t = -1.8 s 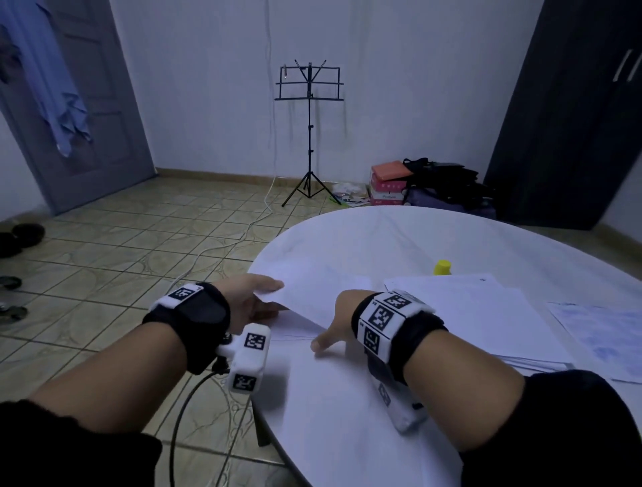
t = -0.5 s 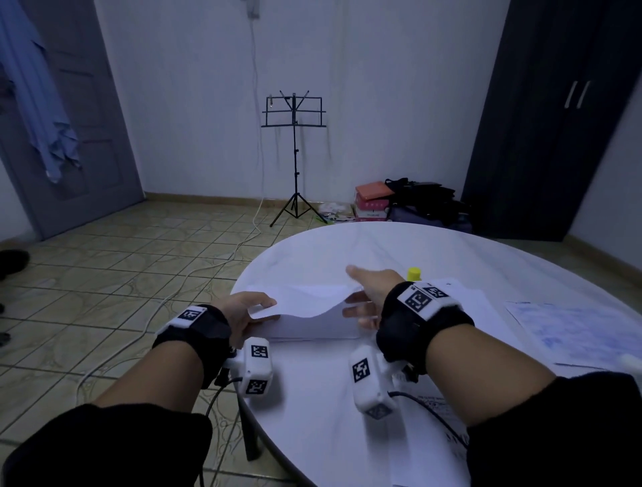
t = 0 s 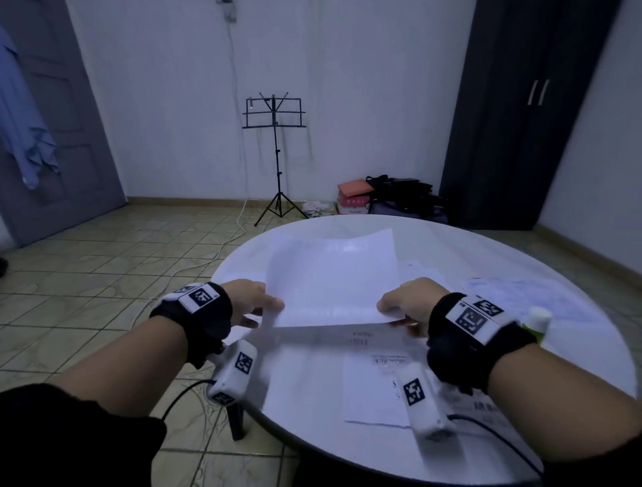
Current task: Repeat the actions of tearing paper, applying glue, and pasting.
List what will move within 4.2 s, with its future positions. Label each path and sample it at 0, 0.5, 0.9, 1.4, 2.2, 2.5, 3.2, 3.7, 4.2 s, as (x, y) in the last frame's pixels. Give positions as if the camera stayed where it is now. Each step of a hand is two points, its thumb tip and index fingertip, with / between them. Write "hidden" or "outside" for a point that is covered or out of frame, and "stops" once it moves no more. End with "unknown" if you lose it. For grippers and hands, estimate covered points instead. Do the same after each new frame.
blank white paper sheet: (333, 281) (424, 353) (429, 375) (428, 376) (426, 377) (425, 376) (426, 377) (426, 376) (427, 383)
left hand: (282, 307)/(280, 308) (361, 380)/(369, 355) (363, 401)/(371, 378) (364, 395)/(367, 379) (363, 393)/(366, 375) (361, 395)/(366, 377) (361, 394)/(367, 377) (360, 396)/(366, 379) (365, 386)/(345, 373)
right hand: (384, 312)/(385, 309) (493, 392)/(522, 388) (497, 418)/(535, 408) (494, 420)/(534, 409) (493, 420)/(531, 405) (493, 422)/(531, 407) (493, 423)/(528, 409) (490, 421)/(522, 406) (513, 433)/(491, 382)

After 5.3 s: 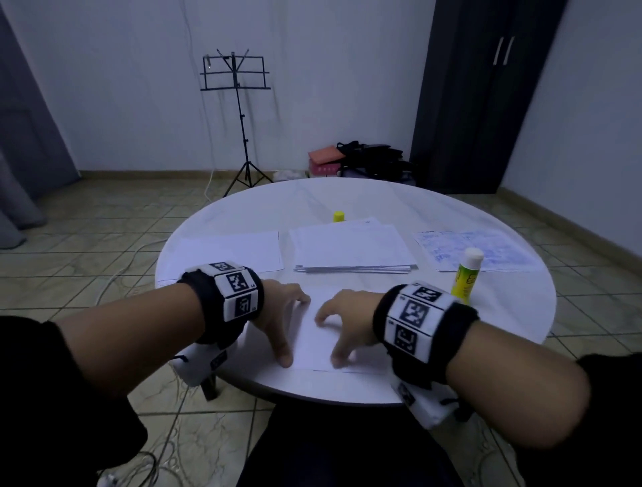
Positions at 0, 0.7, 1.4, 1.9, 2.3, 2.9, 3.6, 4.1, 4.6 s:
blank white paper sheet: (319, 331) (363, 328) (346, 264) (349, 261) (349, 259) (361, 259) (309, 239) stops
left hand: (288, 363)/(304, 295) (320, 340)/(309, 267) (292, 267)/(301, 250) (324, 279)/(297, 224) (321, 271)/(303, 244) (344, 271)/(344, 219) (403, 274)/(383, 263) (431, 251)/(419, 242) (431, 255)/(420, 219)
right hand: (334, 361)/(316, 318) (437, 375)/(407, 309) (389, 273)/(397, 270) (370, 276)/(399, 226) (381, 274)/(399, 241) (393, 278)/(408, 244) (416, 315)/(427, 319) (495, 293)/(509, 287) (480, 269)/(495, 268)

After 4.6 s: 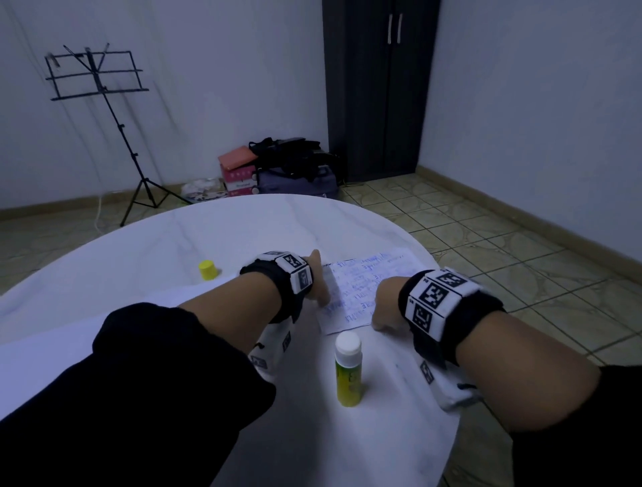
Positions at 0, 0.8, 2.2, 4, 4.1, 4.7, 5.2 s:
sheet with blue handwriting: (366, 286) (368, 284) (361, 275) (215, 334) (198, 365) outside outside
yellow glue stick: (348, 370) (348, 370) (348, 370) (348, 370) (348, 370) (297, 379) (95, 419)
left hand: (325, 303)/(311, 252) (333, 277)/(343, 276) (327, 294)/(327, 292) (169, 349)/(176, 306) (147, 379)/(158, 331) outside/(123, 454) outside/(153, 463)
right hand: (382, 316)/(396, 316) (378, 311)/(389, 303) (379, 293)/(387, 294) unknown

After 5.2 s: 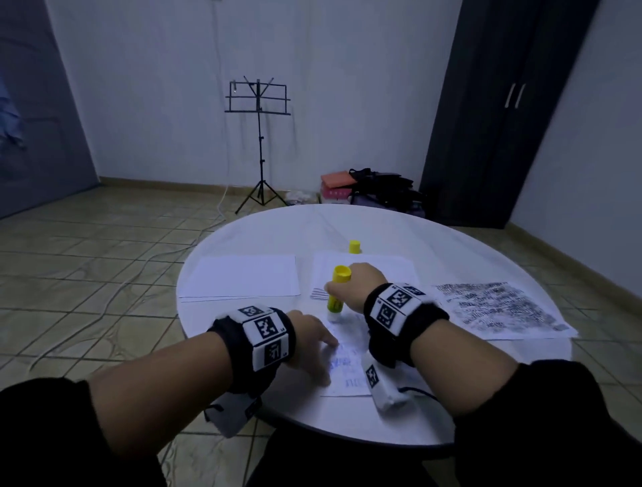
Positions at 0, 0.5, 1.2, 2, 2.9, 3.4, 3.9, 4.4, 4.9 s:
yellow glue stick: (338, 291) (433, 304) (358, 356) (453, 324) (471, 325) (463, 314) stops
left hand: (332, 380)/(339, 340) (330, 383)/(323, 340) (325, 391)/(339, 329) (324, 392)/(337, 332) (318, 384)/(331, 320) (258, 301)/(256, 288) (213, 280)/(208, 239) (216, 270)/(215, 233) (199, 260)/(206, 245)
right hand: (327, 285)/(344, 293) (425, 299)/(441, 306) (345, 351)/(362, 350) (437, 320)/(454, 322) (461, 354)/(468, 331) (336, 346)/(356, 350) (268, 286)/(272, 285) (267, 285)/(272, 292) (266, 290)/(271, 294)

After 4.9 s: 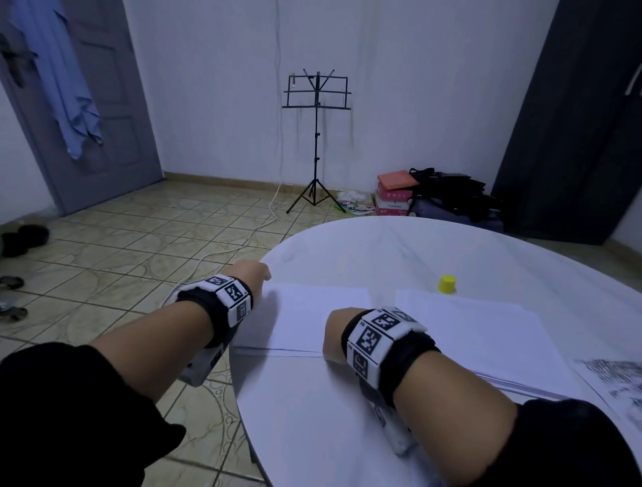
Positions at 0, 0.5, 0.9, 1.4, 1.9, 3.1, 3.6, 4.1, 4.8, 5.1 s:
blank white paper sheet: (303, 319) (303, 319) (303, 314) (302, 312) (305, 315) (311, 296) (330, 297) (455, 356) outside outside
left hand: (255, 291)/(264, 270) (263, 291)/(266, 284) (270, 298)/(259, 267) (271, 307)/(249, 316) (265, 311)/(247, 311) (267, 306)/(265, 306) (295, 315)/(283, 318) (361, 370)/(332, 276) outside outside
right hand: (336, 342)/(341, 344) (333, 351)/(340, 351) (329, 356)/(336, 350) (331, 358)/(336, 356) (319, 357)/(333, 352) (367, 289)/(366, 288) (402, 302)/(400, 306) (562, 434)/(593, 435) outside outside

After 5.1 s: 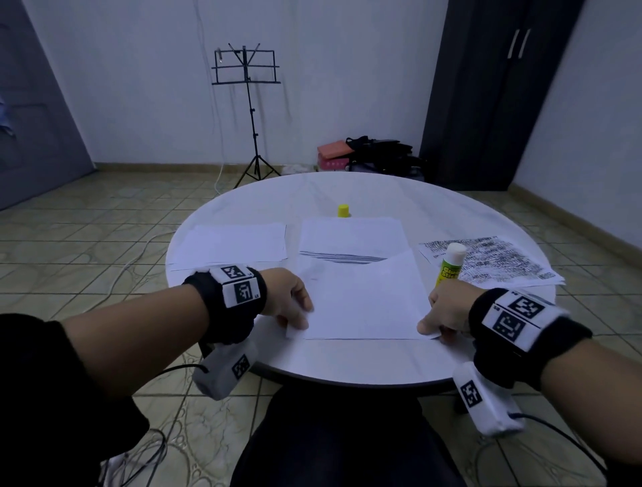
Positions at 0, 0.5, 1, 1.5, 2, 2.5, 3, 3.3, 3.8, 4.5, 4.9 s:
blank white paper sheet: (361, 298) (362, 297) (364, 298) (365, 302) (372, 304) (360, 305) (349, 327) (353, 306) (362, 304) (331, 260) (344, 226)
left hand: (307, 326)/(309, 309) (309, 326)/(304, 306) (308, 326)/(304, 308) (309, 329)/(315, 295) (354, 323)/(354, 277) (294, 339)/(302, 280) (303, 335)/(303, 287) (317, 323)/(305, 277) (331, 300)/(312, 258) (279, 262)/(290, 217) (312, 234)/(305, 216)
right hand: (426, 331)/(440, 317) (434, 330)/(438, 321) (431, 331)/(442, 321) (427, 331)/(436, 310) (423, 323)/(423, 311) (428, 328)/(423, 309) (318, 322)/(305, 289) (373, 328)/(354, 282) (426, 332)/(413, 313) (369, 281)/(375, 281) (366, 242)/(389, 231)

